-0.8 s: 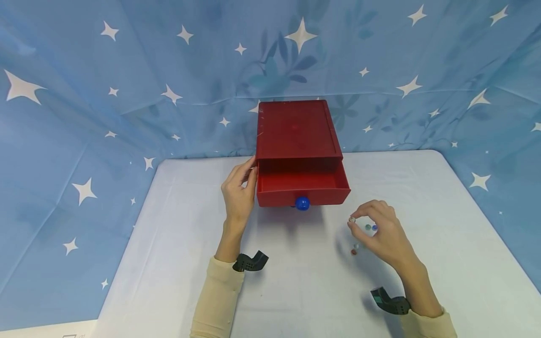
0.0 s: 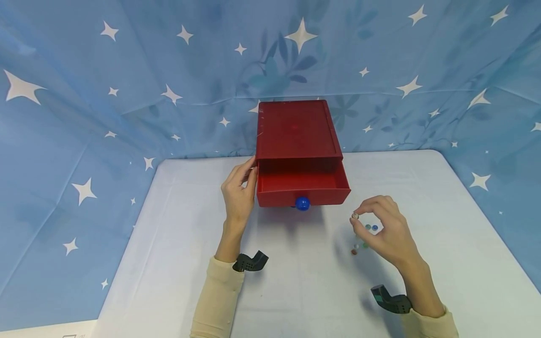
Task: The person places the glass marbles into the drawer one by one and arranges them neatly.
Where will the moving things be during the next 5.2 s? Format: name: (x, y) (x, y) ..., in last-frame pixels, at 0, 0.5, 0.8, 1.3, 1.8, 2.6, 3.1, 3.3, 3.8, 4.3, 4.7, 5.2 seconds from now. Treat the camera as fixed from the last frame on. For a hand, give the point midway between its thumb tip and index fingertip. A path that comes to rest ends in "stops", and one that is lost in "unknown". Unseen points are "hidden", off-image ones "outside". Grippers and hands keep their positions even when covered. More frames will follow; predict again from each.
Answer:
clear amber glass marble: (355, 217) (356, 212) (357, 209) (357, 204) (355, 198) (345, 185) (340, 180) (338, 178) (332, 173) (327, 171) (322, 168) hidden
right hand: (360, 220) (360, 215) (361, 211) (362, 206) (360, 201) (350, 189) (344, 185) (343, 182) (337, 177) (332, 175) (329, 172) (327, 171)

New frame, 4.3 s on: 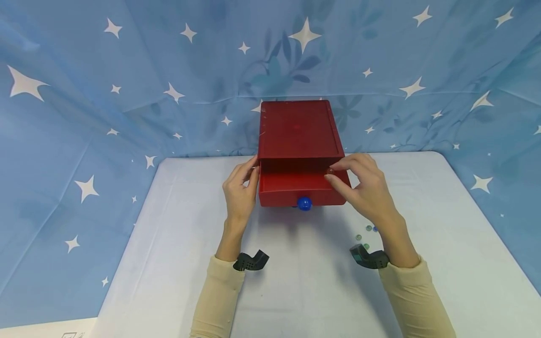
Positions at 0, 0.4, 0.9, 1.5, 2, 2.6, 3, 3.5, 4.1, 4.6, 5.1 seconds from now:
right hand: (335, 175) (331, 173) (330, 172) (336, 169) (344, 169) (358, 170) (363, 172) (367, 178) (371, 185) (374, 192) (374, 199)

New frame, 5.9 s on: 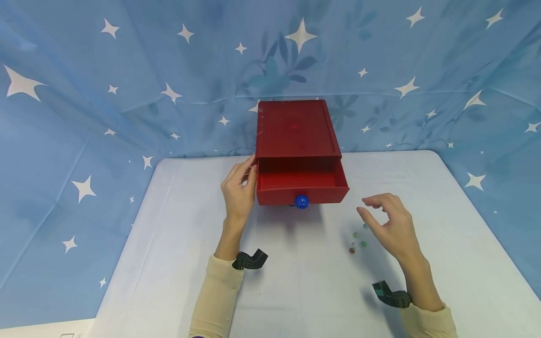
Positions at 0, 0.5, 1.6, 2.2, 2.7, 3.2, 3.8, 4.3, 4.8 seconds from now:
red glass marble: (352, 250) (352, 250) (352, 250) (352, 250) (352, 250) (351, 248) (352, 247) (355, 239) (357, 234)
right hand: (367, 208) (364, 216) (366, 237) (359, 246) (357, 250) (356, 252) (357, 251) (361, 244) (363, 239)

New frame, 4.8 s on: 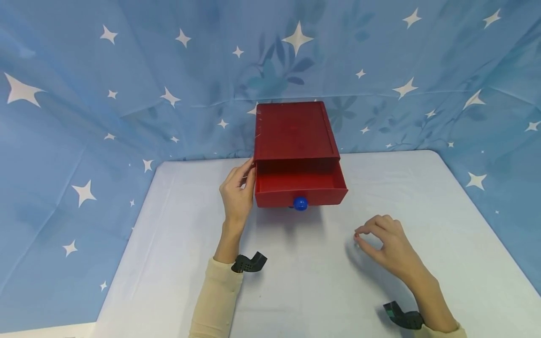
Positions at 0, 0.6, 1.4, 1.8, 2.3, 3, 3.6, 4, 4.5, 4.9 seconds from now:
red glass marble: (356, 236) (359, 229) (355, 218) (353, 211) (346, 194) (332, 178) hidden hidden hidden hidden
right hand: (362, 240) (363, 234) (359, 222) (359, 214) (352, 196) (337, 182) (335, 179) (345, 178) (358, 180) (370, 186)

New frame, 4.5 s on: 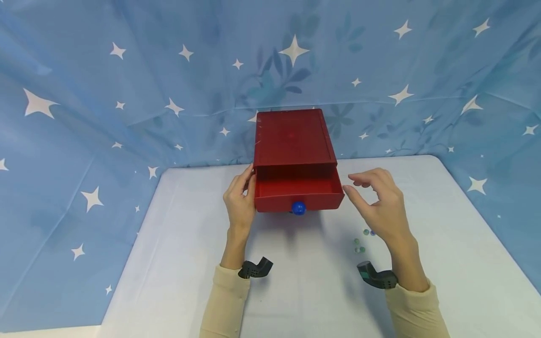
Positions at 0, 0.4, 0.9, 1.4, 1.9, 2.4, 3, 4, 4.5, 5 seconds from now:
right hand: (353, 184) (366, 190) (377, 195) (374, 206) (371, 217) (369, 222) (368, 230) (364, 240) (362, 243) (361, 243)

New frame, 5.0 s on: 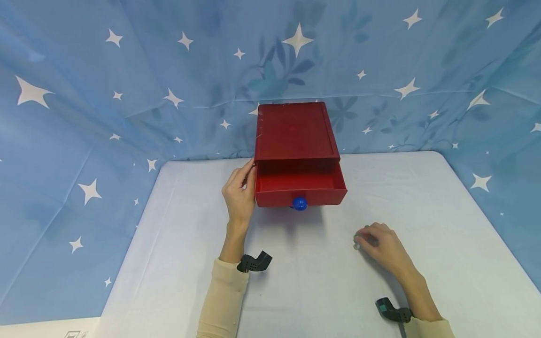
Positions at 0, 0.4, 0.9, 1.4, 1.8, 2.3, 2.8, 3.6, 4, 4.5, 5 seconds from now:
pale green glass marble: (357, 236) (357, 235) (358, 234) (359, 231) (357, 226) (357, 223) (359, 220) (361, 212) (362, 207) (361, 198) (358, 191)
right hand: (362, 240) (361, 240) (363, 237) (365, 233) (362, 228) (362, 225) (365, 222) (367, 214) (367, 210) (367, 200) (363, 193)

